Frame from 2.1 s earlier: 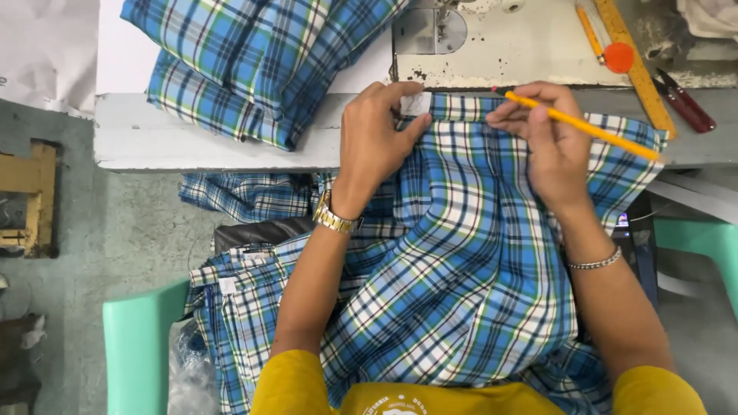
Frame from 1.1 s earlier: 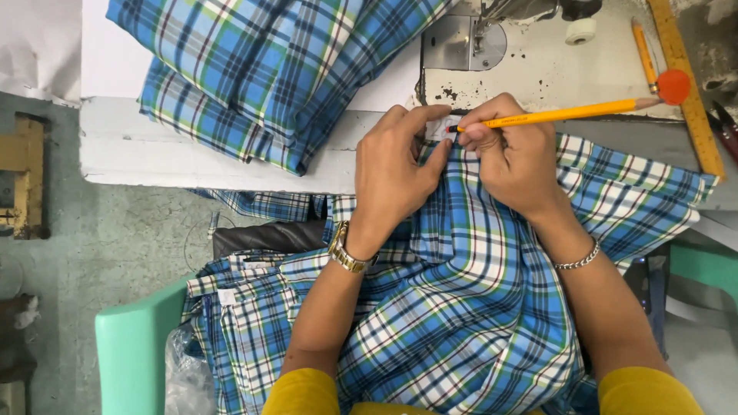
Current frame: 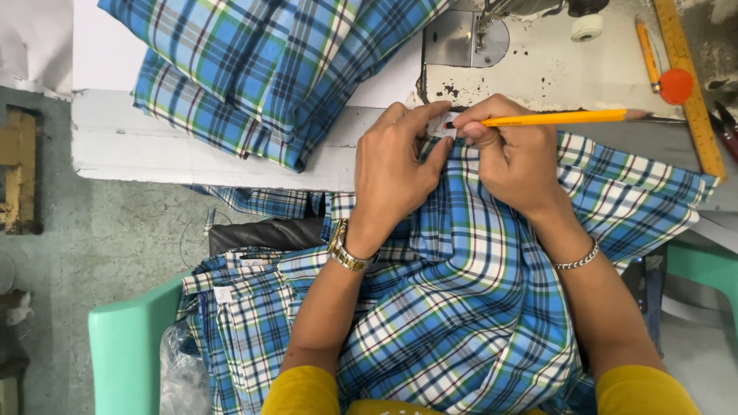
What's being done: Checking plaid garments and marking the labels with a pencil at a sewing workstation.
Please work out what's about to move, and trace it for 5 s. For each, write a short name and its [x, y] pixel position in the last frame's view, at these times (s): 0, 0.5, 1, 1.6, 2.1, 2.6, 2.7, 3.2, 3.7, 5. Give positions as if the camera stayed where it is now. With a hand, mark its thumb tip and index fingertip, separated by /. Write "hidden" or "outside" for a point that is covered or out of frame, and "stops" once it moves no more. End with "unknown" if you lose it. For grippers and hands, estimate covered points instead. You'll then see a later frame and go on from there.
right hand: [468, 116]/[455, 127] [468, 114]/[454, 125] [468, 117]/[453, 130] [468, 119]/[455, 130] [468, 117]/[457, 132] [472, 112]/[457, 127] stops

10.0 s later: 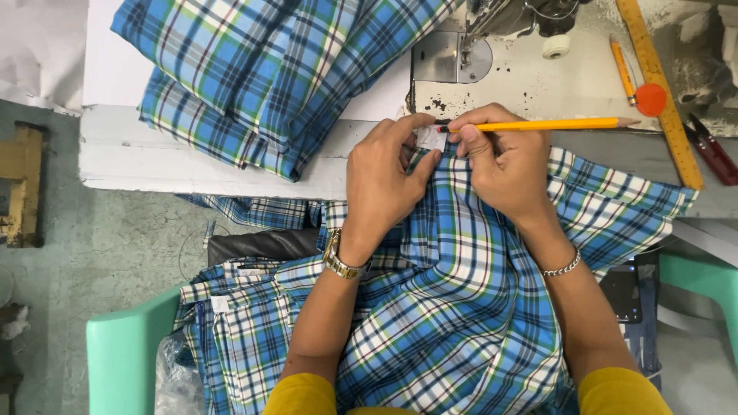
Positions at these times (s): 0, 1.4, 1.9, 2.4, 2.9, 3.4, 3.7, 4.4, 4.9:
long yellow pencil with eraser: [537, 124] [531, 124] [526, 130] [585, 143] [581, 146] [559, 158] [553, 160] [555, 155] [593, 131]
right hand: [465, 115]/[448, 126] [460, 123]/[443, 133] [453, 129]/[441, 144] [520, 109]/[495, 105] [521, 121]/[502, 105] [504, 131]/[479, 113] [489, 141]/[462, 127] [492, 127]/[471, 113] [528, 126]/[496, 125]

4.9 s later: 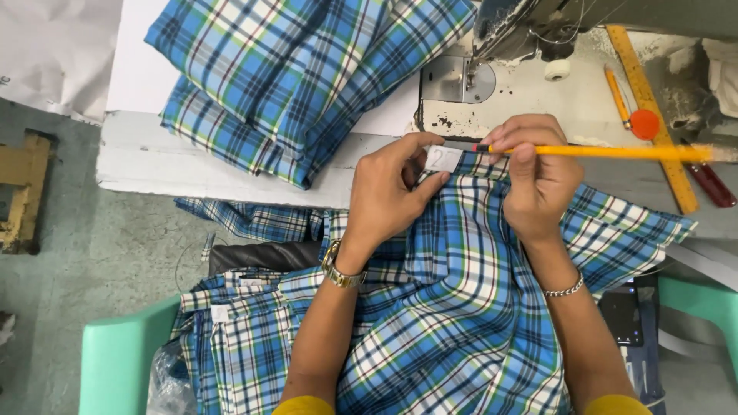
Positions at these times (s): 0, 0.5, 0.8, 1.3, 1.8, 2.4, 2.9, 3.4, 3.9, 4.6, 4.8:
long yellow pencil with eraser: [594, 151] [681, 202] outside outside [529, 183] [546, 185] [548, 196] [552, 160] stops
blue plaid garment with white label: [473, 290] [482, 307] [487, 324] [485, 320] [473, 305] [474, 280] [474, 274] stops
right hand: [533, 144]/[501, 143] [612, 241]/[645, 183] outside outside [485, 144]/[462, 142] [454, 135]/[473, 154] [455, 147]/[475, 159] [466, 123]/[485, 161] [463, 130]/[475, 165] [455, 138]/[477, 173] [459, 140]/[482, 173]

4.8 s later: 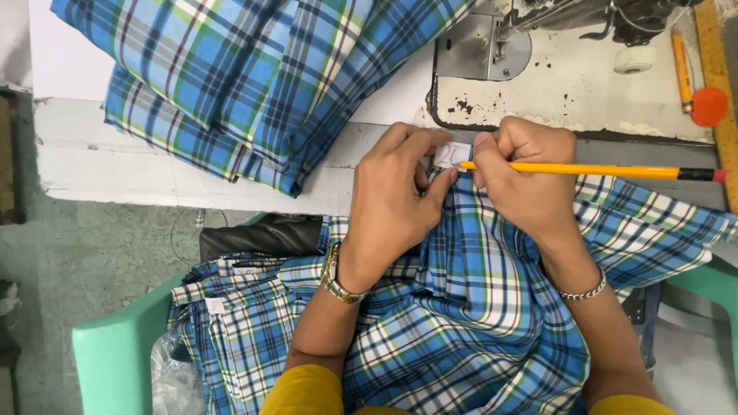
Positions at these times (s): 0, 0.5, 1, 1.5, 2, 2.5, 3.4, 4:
long yellow pencil with eraser: [589, 169] [594, 167] [586, 171] [585, 174] [585, 171] [586, 168] [598, 166] [573, 161]
right hand: [480, 133]/[506, 178] [484, 130]/[506, 175] [480, 122]/[495, 167] [485, 123]/[494, 167] [481, 124]/[494, 168] [475, 135]/[498, 177] [486, 118]/[499, 167] [468, 111]/[478, 158]

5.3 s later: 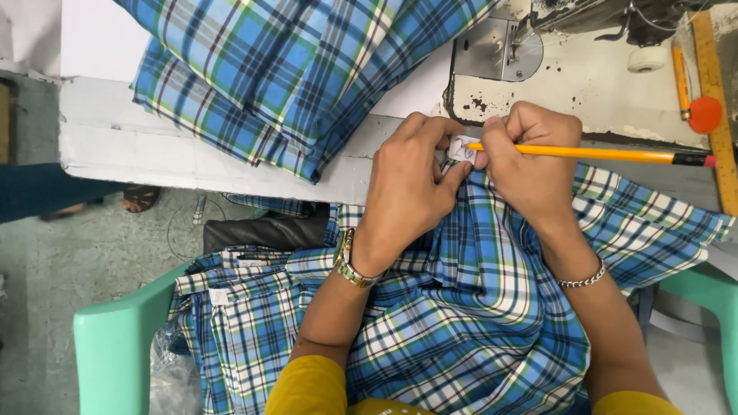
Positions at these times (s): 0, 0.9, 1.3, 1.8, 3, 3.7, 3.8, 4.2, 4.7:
long yellow pencil with eraser: [590, 153] [589, 158] [585, 159] [584, 159] [577, 157] [605, 164] [605, 173] [602, 167] [592, 166]
right hand: [490, 117]/[499, 161] [486, 125]/[495, 168] [482, 124]/[492, 166] [479, 122]/[490, 165] [483, 109]/[487, 153] [503, 103]/[510, 156] [502, 110]/[511, 162] [504, 109]/[509, 159] [498, 113]/[502, 158]

